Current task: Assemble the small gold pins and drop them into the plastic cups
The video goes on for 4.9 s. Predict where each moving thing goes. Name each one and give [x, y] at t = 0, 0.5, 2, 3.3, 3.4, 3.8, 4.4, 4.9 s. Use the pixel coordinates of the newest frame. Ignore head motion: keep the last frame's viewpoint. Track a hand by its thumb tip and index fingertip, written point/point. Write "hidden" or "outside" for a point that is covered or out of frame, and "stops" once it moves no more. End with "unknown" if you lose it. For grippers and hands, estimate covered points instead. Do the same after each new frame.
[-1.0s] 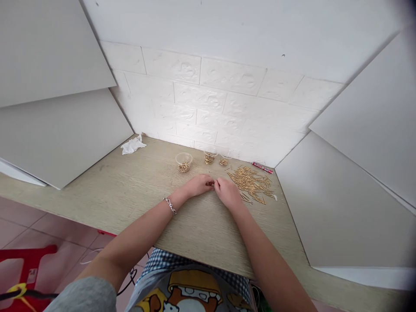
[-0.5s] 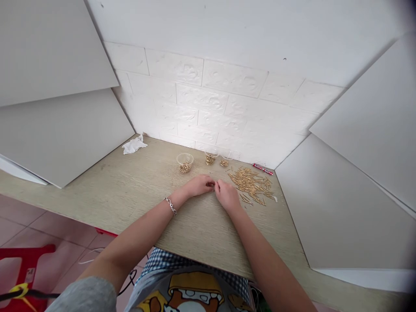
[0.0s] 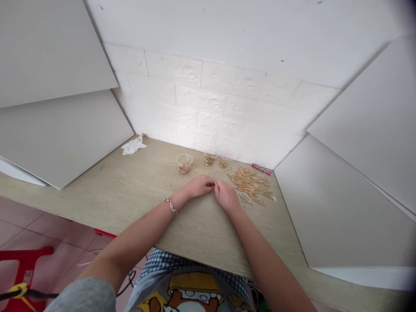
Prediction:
small gold pin: [213, 184] [222, 181] [225, 179] [219, 175] [219, 175] [221, 177] hidden hidden
left hand: [214, 189]/[213, 192] [218, 182]/[217, 183] [215, 174]/[215, 182] [217, 174]/[216, 178] [216, 175]/[216, 178] [216, 175]/[217, 177] [217, 185]/[221, 187] unknown
right hand: [216, 185]/[216, 190] [223, 175]/[222, 188] [226, 180]/[224, 187] [223, 178]/[220, 176] [223, 178]/[220, 177] [223, 179]/[219, 179] [244, 180]/[242, 182] [185, 165]/[183, 167]

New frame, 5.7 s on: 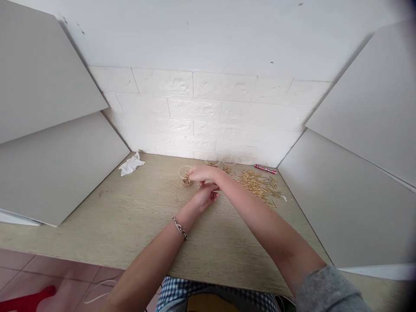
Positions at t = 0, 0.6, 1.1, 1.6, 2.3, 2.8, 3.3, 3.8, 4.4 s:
small gold pin: hidden [218, 175] [215, 178] [212, 177] hidden hidden [219, 179] [221, 183] [225, 184]
left hand: [221, 185]/[221, 186] [211, 176]/[218, 177] [217, 178]/[219, 177] [214, 177]/[214, 180] [211, 180]/[207, 181] [216, 181]/[214, 181] [219, 181]/[219, 181] [220, 185]/[222, 185] [226, 189]/[225, 188]
right hand: [190, 179]/[193, 181] [218, 170]/[215, 172] [223, 163]/[216, 177] [221, 165]/[215, 171] [199, 156]/[210, 164] [208, 151]/[211, 162] [229, 170]/[220, 179] [225, 182]/[218, 185] [228, 183]/[226, 185]

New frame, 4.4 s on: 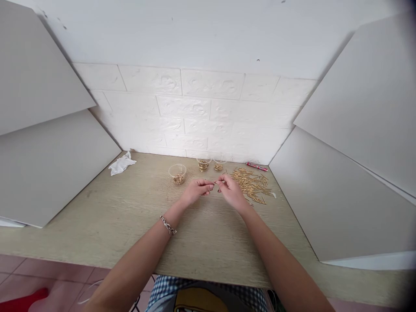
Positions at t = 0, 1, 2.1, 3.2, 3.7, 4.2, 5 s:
left hand: [215, 187]/[215, 187] [215, 189]/[213, 172] [216, 184]/[217, 187] [215, 184]/[216, 187] [213, 185]/[215, 189] [214, 185]/[214, 189] [215, 186]/[213, 193]
right hand: [218, 182]/[216, 183] [221, 178]/[223, 181] [216, 182]/[214, 183] [216, 182]/[215, 183] [215, 183]/[214, 184] [214, 183]/[213, 185] [217, 180]/[220, 191]

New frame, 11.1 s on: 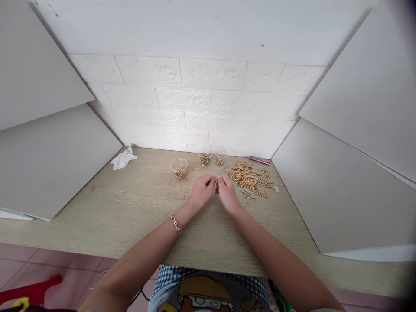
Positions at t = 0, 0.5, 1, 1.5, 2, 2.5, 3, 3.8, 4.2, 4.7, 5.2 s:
left hand: [215, 180]/[215, 189] [215, 179]/[215, 187] [219, 177]/[217, 186] [219, 177]/[217, 186] [216, 179]/[215, 187] [215, 179]/[216, 186] [216, 179]/[215, 186] [216, 180]/[214, 188] [217, 179]/[216, 189] [218, 179]/[218, 187] [213, 175]/[214, 179]

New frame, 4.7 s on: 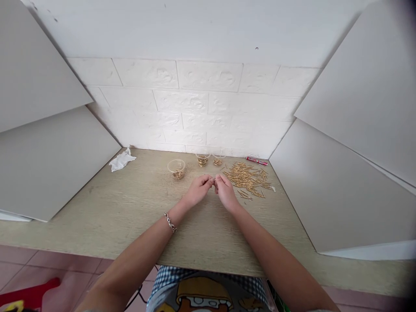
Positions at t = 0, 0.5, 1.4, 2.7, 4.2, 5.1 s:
left hand: [215, 180]/[215, 188] [210, 175]/[212, 179] [210, 177]/[215, 182] [206, 185]/[212, 178] [205, 178]/[208, 177] [207, 177]/[211, 177]
right hand: [217, 175]/[215, 185] [216, 176]/[214, 178] [215, 178]/[213, 181] [213, 183]/[211, 186] [208, 163]/[216, 162] [215, 178]/[210, 176]

